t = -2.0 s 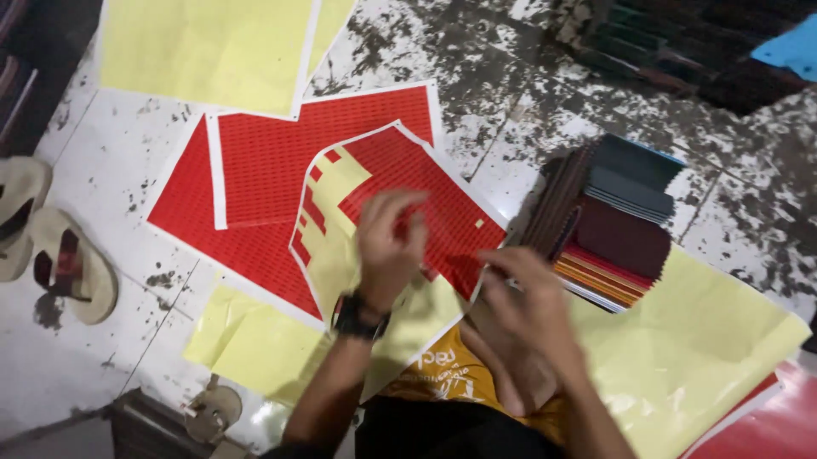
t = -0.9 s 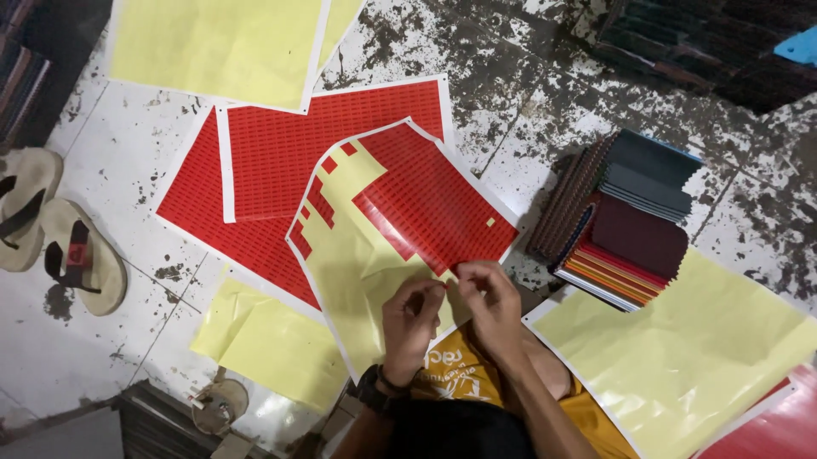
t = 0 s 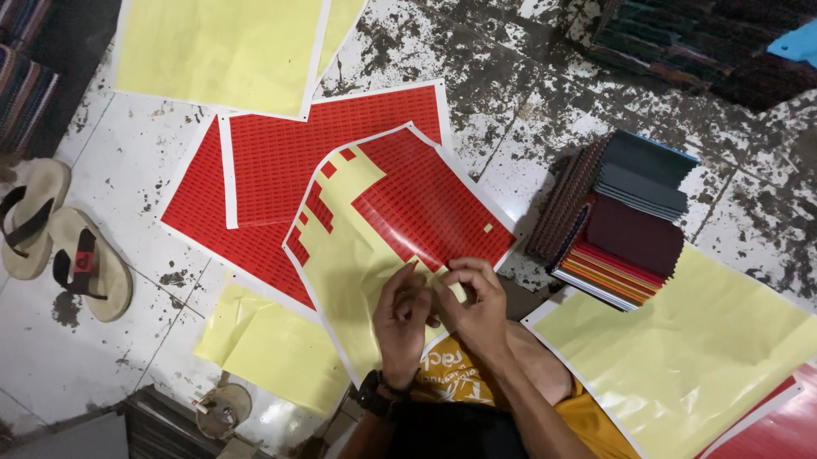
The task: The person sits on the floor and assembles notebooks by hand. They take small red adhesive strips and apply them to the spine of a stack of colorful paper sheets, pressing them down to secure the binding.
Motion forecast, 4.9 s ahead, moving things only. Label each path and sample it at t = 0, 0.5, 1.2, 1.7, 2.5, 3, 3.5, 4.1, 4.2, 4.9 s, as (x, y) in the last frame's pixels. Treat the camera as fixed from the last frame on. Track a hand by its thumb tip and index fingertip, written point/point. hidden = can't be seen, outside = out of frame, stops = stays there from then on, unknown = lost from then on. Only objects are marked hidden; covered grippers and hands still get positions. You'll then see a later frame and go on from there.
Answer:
small red sticker: hidden hidden (405, 259) (390, 256) (403, 262) (389, 266) (385, 260) (388, 258) (389, 258) (433, 225)
small red sticker: hidden (425, 287) (426, 277) (408, 270) (410, 275) (411, 279) (404, 276) (405, 271) (406, 272) (445, 234)
small red sticker: hidden (408, 267) (385, 250) (376, 252) (371, 254) (365, 258) (361, 253) (359, 250) (361, 252) (507, 204)
small red sticker: hidden hidden hidden hidden hidden hidden (431, 250) (385, 330) (387, 332) (417, 293)
left hand: (425, 294)/(415, 267) (423, 294)/(407, 267) (424, 283)/(378, 251) (413, 284)/(370, 255) (415, 290)/(365, 256) (405, 283)/(361, 256) (388, 277)/(355, 256) (351, 281)/(354, 253) (350, 282)/(354, 254) (389, 235)/(394, 207)
right hand: (436, 283)/(441, 283) (434, 270)/(443, 262) (442, 280)/(445, 258) (429, 263)/(434, 261) (426, 272)/(439, 255) (419, 261)/(436, 248) (427, 259)/(435, 258) (419, 256)/(431, 238) (420, 253)/(429, 242) (420, 316)/(436, 277)

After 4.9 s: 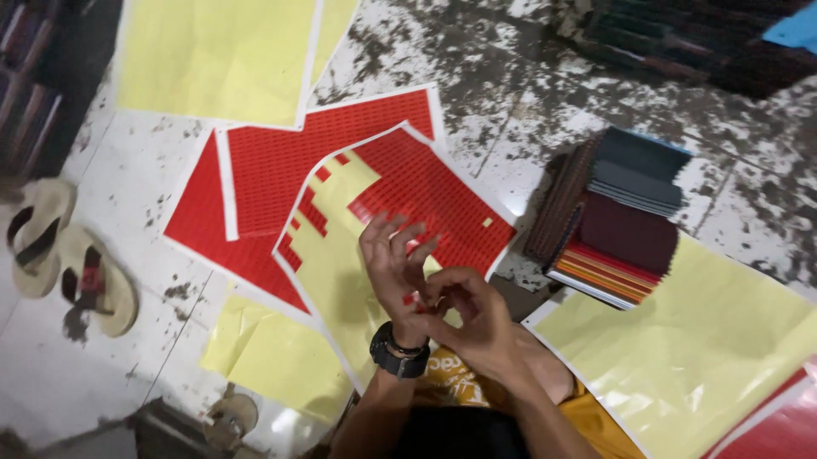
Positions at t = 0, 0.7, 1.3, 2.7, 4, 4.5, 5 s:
colorful swatch book: (613, 217) (613, 217) (613, 217) (613, 217) (619, 215) (635, 207) (635, 207)
small red sticker: (423, 231) (695, 175) (627, 134) hidden hidden hidden hidden
small red sticker: (435, 240) hidden hidden (627, 142) (627, 134) hidden hidden
small red sticker: (494, 207) (703, 129) hidden hidden hidden (630, 124) (631, 138)
small red sticker: (408, 300) hidden hidden hidden hidden (570, 167) hidden
small red sticker: (420, 310) hidden hidden hidden hidden (556, 175) hidden
left hand: (378, 243)/(384, 215) (669, 152)/(694, 163) (574, 140)/(602, 139) (591, 145)/(636, 111) (581, 137)/(614, 136) (580, 135)/(616, 92) (598, 132)/(638, 106)
right hand: (411, 323)/(427, 283) (697, 192)/(694, 186) (638, 143)/(633, 141) (647, 157)/(646, 145) (641, 151)/(647, 142) (647, 155)/(647, 140) (639, 146)/(635, 144)

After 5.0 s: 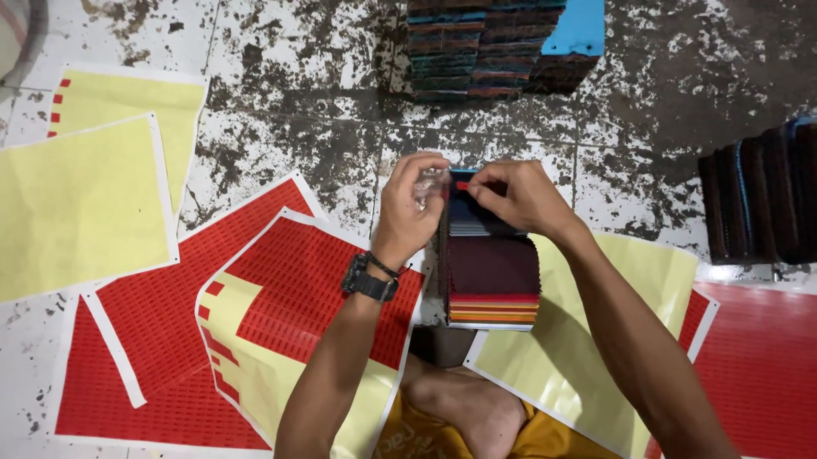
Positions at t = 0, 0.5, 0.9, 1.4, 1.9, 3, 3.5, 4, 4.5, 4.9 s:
small red sticker: hidden hidden hidden (427, 189) (464, 196) (462, 177) hidden hidden hidden hidden
small red sticker: hidden hidden hidden (419, 228) (440, 229) hidden (435, 212) (462, 205) (463, 182) (466, 178)
small red sticker: hidden hidden hidden (413, 240) (431, 240) hidden (427, 224) hidden hidden hidden
left hand: (430, 194)/(449, 165) (423, 195)/(454, 185) (433, 193)/(455, 185) (415, 192)/(426, 162) (453, 188)/(459, 160) (421, 196)/(444, 182) (443, 162)/(453, 153) (440, 150)/(452, 144) (435, 198)/(448, 189) (438, 200)/(462, 183)
right hand: (471, 192)/(468, 189) (471, 186)/(466, 183) (484, 183)/(484, 172) (489, 212)/(489, 208) (477, 199)/(470, 194) (484, 180)/(484, 175) (474, 215)/(466, 204) (468, 211)/(465, 208) (473, 191)/(474, 188) (469, 192)/(472, 177)

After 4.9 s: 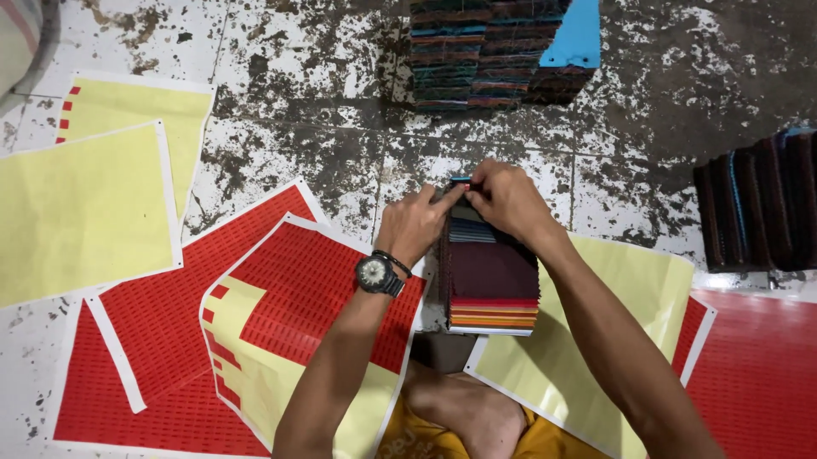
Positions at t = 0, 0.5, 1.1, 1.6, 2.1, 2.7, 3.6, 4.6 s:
small red sticker: hidden hidden (461, 208) (465, 190) (466, 189) (464, 188) hidden hidden
left hand: (439, 207)/(462, 191) (434, 204)/(443, 190) (460, 145)/(482, 147) (431, 178)/(436, 172) (443, 195)/(459, 192) (442, 196)/(460, 191) (440, 193)/(462, 204) (468, 203)/(460, 191)
right hand: (469, 199)/(472, 185) (483, 186)/(490, 187) (473, 212)/(466, 210) (475, 195)/(469, 192) (472, 194)/(468, 190) (485, 193)/(483, 181) (500, 249)/(464, 184) (487, 212)/(479, 189)

